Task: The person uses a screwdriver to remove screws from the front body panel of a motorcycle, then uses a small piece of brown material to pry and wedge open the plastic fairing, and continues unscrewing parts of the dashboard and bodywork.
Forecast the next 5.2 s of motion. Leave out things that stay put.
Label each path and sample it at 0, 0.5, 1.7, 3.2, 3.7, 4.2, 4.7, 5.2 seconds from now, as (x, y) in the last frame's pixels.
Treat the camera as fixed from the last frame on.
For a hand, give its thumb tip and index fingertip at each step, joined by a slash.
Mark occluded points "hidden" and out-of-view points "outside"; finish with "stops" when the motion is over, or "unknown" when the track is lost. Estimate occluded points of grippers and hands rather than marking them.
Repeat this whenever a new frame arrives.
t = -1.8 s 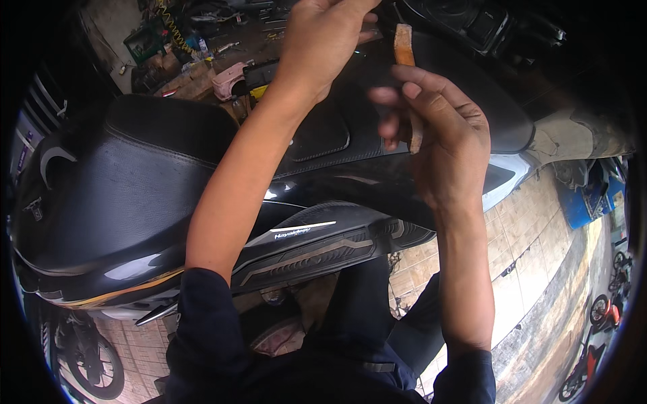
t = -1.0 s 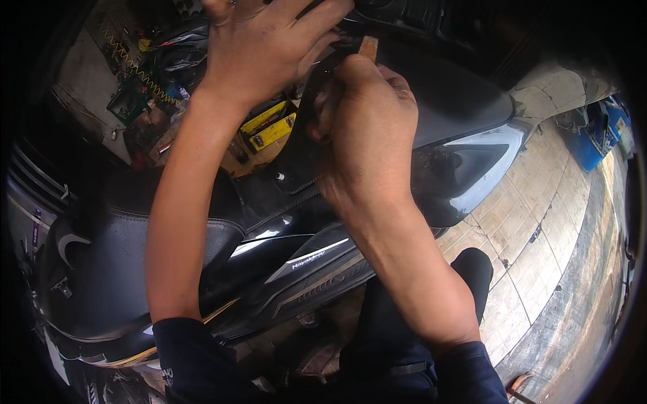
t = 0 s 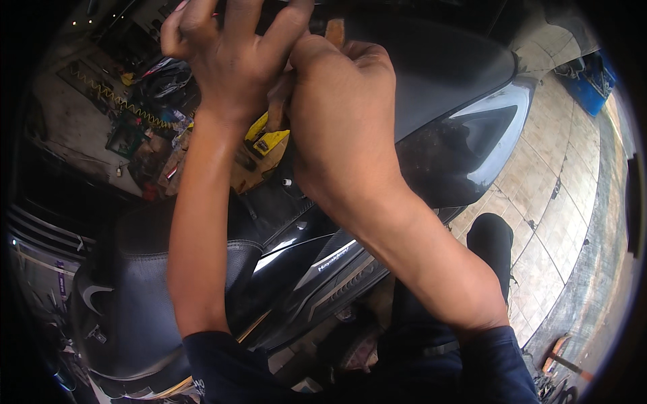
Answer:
brown curved pry tool: (332, 38) (345, 67) (274, 84) (342, 65) (346, 58) (355, 71) (344, 58) (416, 101)
left hand: (308, 28)/(288, 7) (268, 18)/(264, 21) (253, 11)/(266, 18) (304, 25)/(272, 40) (334, 39)/(337, 2) (327, 26)/(328, 6) (321, 20)/(326, 9) (381, 34)/outside
right hand: (299, 48)/(316, 46) (334, 89)/(342, 54) (269, 59)/(253, 56) (326, 67)/(312, 60) (333, 67)/(329, 50) (332, 68)/(328, 51) (333, 65)/(327, 54) (413, 100)/(395, 81)

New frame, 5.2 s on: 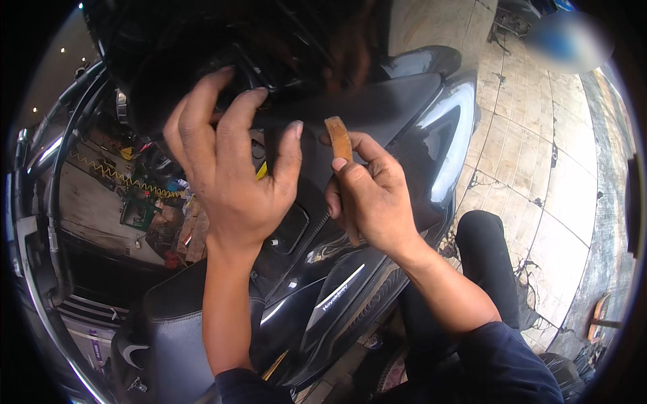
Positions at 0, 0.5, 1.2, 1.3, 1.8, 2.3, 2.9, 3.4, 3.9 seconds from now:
brown curved pry tool: (343, 158) (358, 149) (358, 131) (357, 128) (356, 120) (348, 133) (360, 147) (442, 159) (446, 156)
left hand: (280, 122)/(258, 88) (311, 111)/(275, 78) (296, 103)/(286, 63) (298, 103)/(288, 64) (324, 62)/(307, 94) (326, 66)/(311, 71) (311, 75)/(292, 49) (339, 100)/(307, 86) (347, 93)/(312, 75)
right hand: (336, 161)/(321, 145) (357, 158)/(334, 152) (352, 137)/(341, 133) (349, 139)/(343, 133) (344, 129)/(346, 122) (332, 133)/(332, 131) (352, 152)/(350, 141) (427, 164)/(419, 161) (436, 160)/(431, 158)

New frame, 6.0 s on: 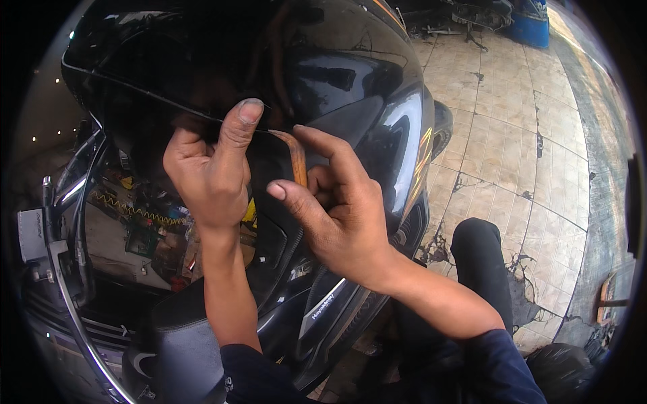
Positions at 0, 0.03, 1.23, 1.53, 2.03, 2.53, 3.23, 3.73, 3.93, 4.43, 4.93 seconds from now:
brown curved pry tool: (299, 172) (301, 171) (290, 154) (298, 144) (291, 138) (290, 154) (289, 174) (283, 146) (286, 137) (322, 162) (335, 169)
glossy black fairing panel: (177, 96) (178, 95) (164, 113) (157, 120) (153, 126) (152, 137) (149, 152) (147, 128) (148, 130) (141, 139) (123, 143)
left hand: (249, 103)/(244, 97) (248, 103)/(244, 98) (240, 111)/(231, 111) (235, 125)/(217, 104) (224, 125)/(214, 120) (231, 132)/(220, 132) (221, 142)/(219, 137) (223, 130)/(220, 125) (226, 130)/(212, 125) (213, 126)/(205, 134) (194, 118)/(206, 148)
right hand: (284, 188)/(305, 134) (281, 186)/(305, 136) (273, 156)/(291, 144) (288, 143)/(297, 137) (293, 137)/(287, 177) (294, 167)/(274, 173) (288, 191)/(285, 198) (284, 147)/(268, 181) (287, 138)/(298, 188) (319, 167)/(344, 197) (330, 180)/(351, 193)

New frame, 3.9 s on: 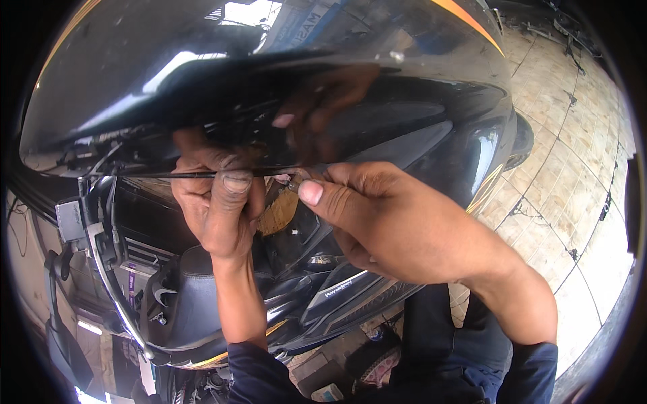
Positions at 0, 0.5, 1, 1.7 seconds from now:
brown curved pry tool: (311, 177) (352, 202) (377, 192) (502, 350)
glossy black fairing panel: (162, 162) (160, 164) (139, 168) (429, 283)
left hand: (236, 176)/(228, 157) (224, 169)/(226, 156) (202, 159)/(225, 174) (440, 307)/(442, 288)
right hand: (308, 185)/(314, 232) (345, 211)/(366, 242) (367, 204)/(387, 220) (439, 373)/(449, 317)

